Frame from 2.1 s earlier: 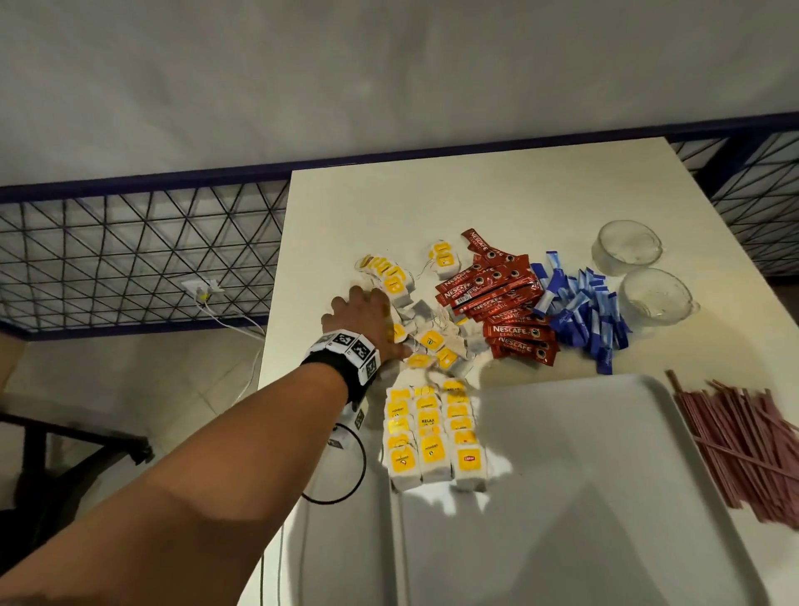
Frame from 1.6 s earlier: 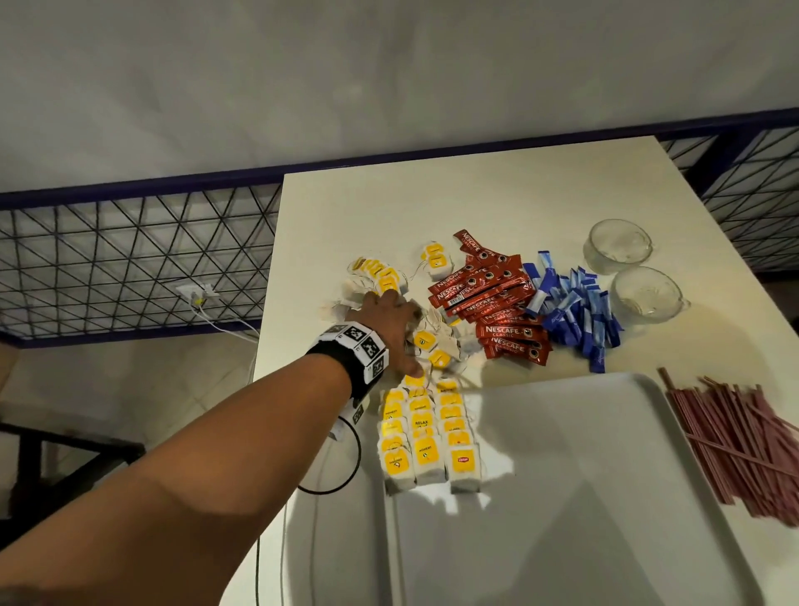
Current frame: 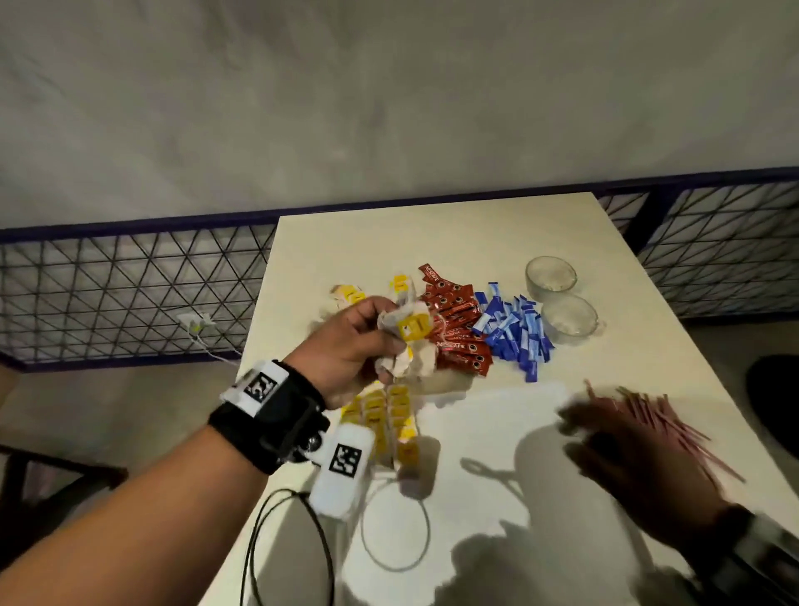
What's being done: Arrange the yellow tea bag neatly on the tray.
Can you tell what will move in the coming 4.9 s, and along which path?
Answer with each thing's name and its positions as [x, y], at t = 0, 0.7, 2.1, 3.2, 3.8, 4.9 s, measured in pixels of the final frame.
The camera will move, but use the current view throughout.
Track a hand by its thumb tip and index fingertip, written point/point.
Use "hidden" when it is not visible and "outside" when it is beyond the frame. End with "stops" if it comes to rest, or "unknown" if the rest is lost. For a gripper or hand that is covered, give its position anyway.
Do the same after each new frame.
bunch of yellow-tagged tea bags: hidden [457, 485] [278, 492] [287, 520] [323, 478] [293, 457]
yellow-tagged tea bag: hidden [468, 456] [379, 484] [374, 473] hidden [350, 472]
yellow-tagged tea bag: hidden hidden hidden [282, 505] [318, 446] [299, 409]

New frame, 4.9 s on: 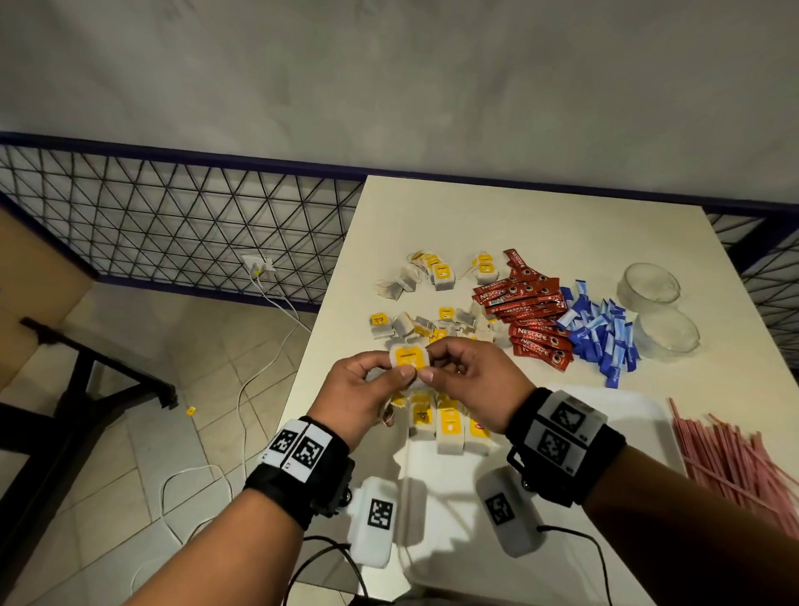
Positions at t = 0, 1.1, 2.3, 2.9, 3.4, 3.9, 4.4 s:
bunch of yellow-tagged tea bags: [396, 402] hidden [373, 419] [422, 446] hidden hidden hidden
yellow-tagged tea bag: [408, 359] [423, 431] stops
yellow-tagged tea bag: hidden hidden hidden [428, 413] [509, 427] [509, 425] [496, 443]
left hand: [416, 370]/[413, 373] [401, 454]/[399, 462] [361, 366]/[380, 390] [417, 372]/[447, 405] [499, 424]/[491, 413] [512, 420]/[507, 424] [453, 438]/[452, 447]
right hand: [418, 371]/[418, 369] [431, 426]/[435, 425] [409, 405]/[411, 407] [444, 432]/[422, 424] [500, 420]/[508, 421] [499, 410]/[509, 413] [492, 425]/[496, 431]

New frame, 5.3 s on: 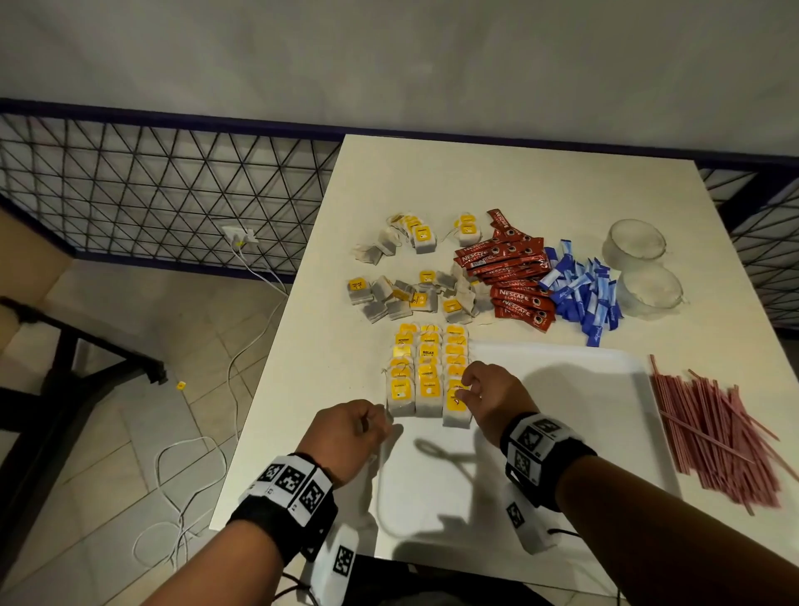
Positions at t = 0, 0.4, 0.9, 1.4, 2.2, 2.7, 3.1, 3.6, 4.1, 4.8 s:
bunch of yellow-tagged tea bags: hidden hidden [389, 397] [413, 416] hidden hidden hidden hidden hidden [392, 378]
yellow-tagged tea bag: hidden hidden hidden [414, 386] [424, 369] [441, 383] [432, 415] [431, 407] stops
left hand: [387, 416]/[379, 428] [391, 427]/[377, 435] [365, 345]/[390, 371] [399, 349]/[420, 376] [438, 376]/[434, 382] [407, 394]/[402, 399] [380, 415]/[376, 426] [380, 415]/[371, 427] [435, 411]/[430, 405] [364, 324]/[400, 352]
right hand: [458, 388]/[463, 385] [457, 429]/[451, 403] [410, 408]/[407, 395] [422, 373]/[416, 374] [433, 366]/[427, 362] [444, 369]/[443, 372] [429, 406]/[427, 406] [426, 390]/[435, 388] [460, 413]/[451, 401] [419, 374]/[411, 358]

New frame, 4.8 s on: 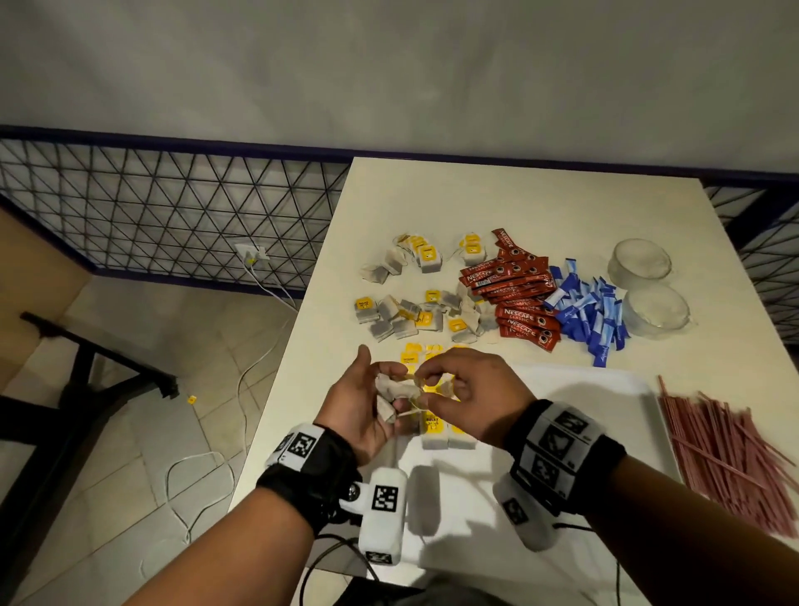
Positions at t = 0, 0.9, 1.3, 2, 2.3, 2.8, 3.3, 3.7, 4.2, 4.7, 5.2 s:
yellow-tagged tea bag: hidden [410, 381] [409, 434] [392, 426] [408, 418] [405, 428] stops
yellow-tagged tea bag: hidden hidden hidden hidden hidden [374, 410] [430, 387] [453, 391] [463, 386] [462, 376] [467, 435]
left hand: [368, 345]/[404, 373] [419, 386]/[410, 406] [369, 432]/[373, 426] [384, 436]/[389, 428] [410, 431]/[411, 419] [361, 357]/[382, 376] [435, 375]/[441, 370] [449, 399]/[446, 394] [474, 400]/[477, 408] [474, 397]/[468, 400] [395, 438]/[397, 449]
right hand: [422, 395]/[414, 379] [418, 370]/[414, 371] [401, 427]/[397, 427] [422, 402]/[425, 404] [441, 434]/[428, 415] [428, 408]/[423, 393] [450, 394]/[445, 392] [463, 390]/[467, 382] [472, 398]/[474, 399] [473, 382]/[472, 385] [470, 430]/[470, 434]

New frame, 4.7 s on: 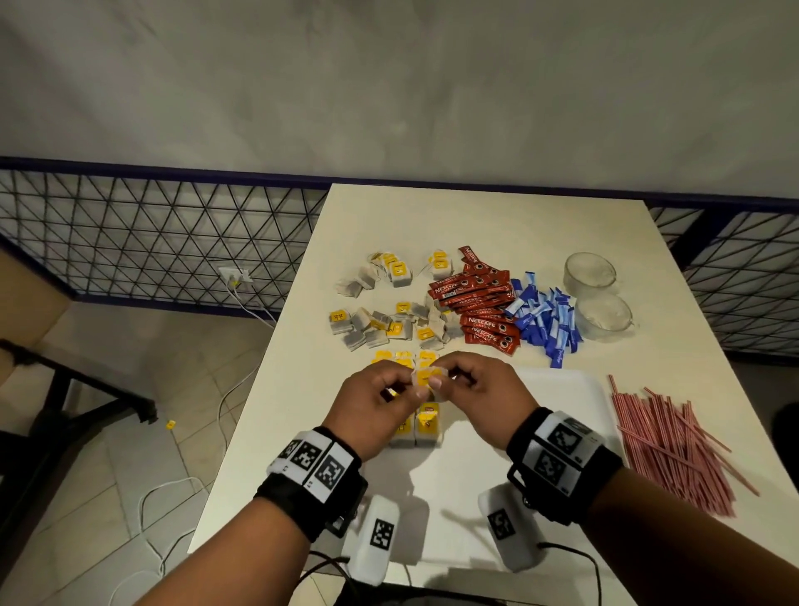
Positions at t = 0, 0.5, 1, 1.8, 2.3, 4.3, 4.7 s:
yellow-tagged tea bag: [427, 379] [436, 439] [430, 438] stops
left hand: [426, 387]/[424, 392] [364, 438]/[366, 448] [355, 442]/[354, 455] [354, 437]/[355, 444] unknown
right hand: [428, 377]/[426, 377] [434, 428]/[435, 432] [431, 433]/[436, 428] [432, 418]/[451, 422] unknown

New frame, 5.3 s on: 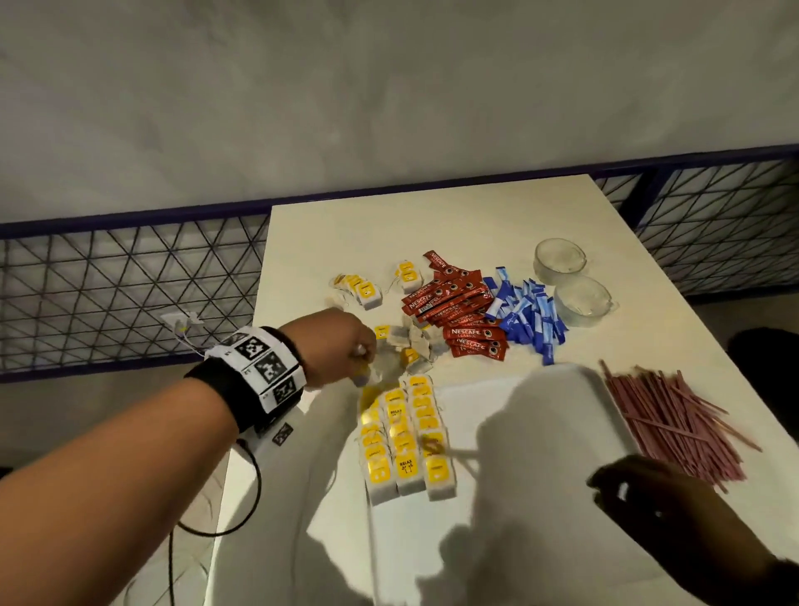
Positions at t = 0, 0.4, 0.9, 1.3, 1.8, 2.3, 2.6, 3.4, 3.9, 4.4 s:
bunch of yellow-tagged tea bags: hidden [468, 400] [392, 510] [383, 509] [383, 501] [382, 492] [382, 487] [351, 462] [335, 451] [344, 477]
yellow-tagged tea bag: hidden hidden [431, 494] [413, 505] [415, 491] [414, 484] stops
yellow-tagged tea bag: hidden hidden hidden hidden hidden hidden hidden [376, 507] [392, 503] [372, 462]

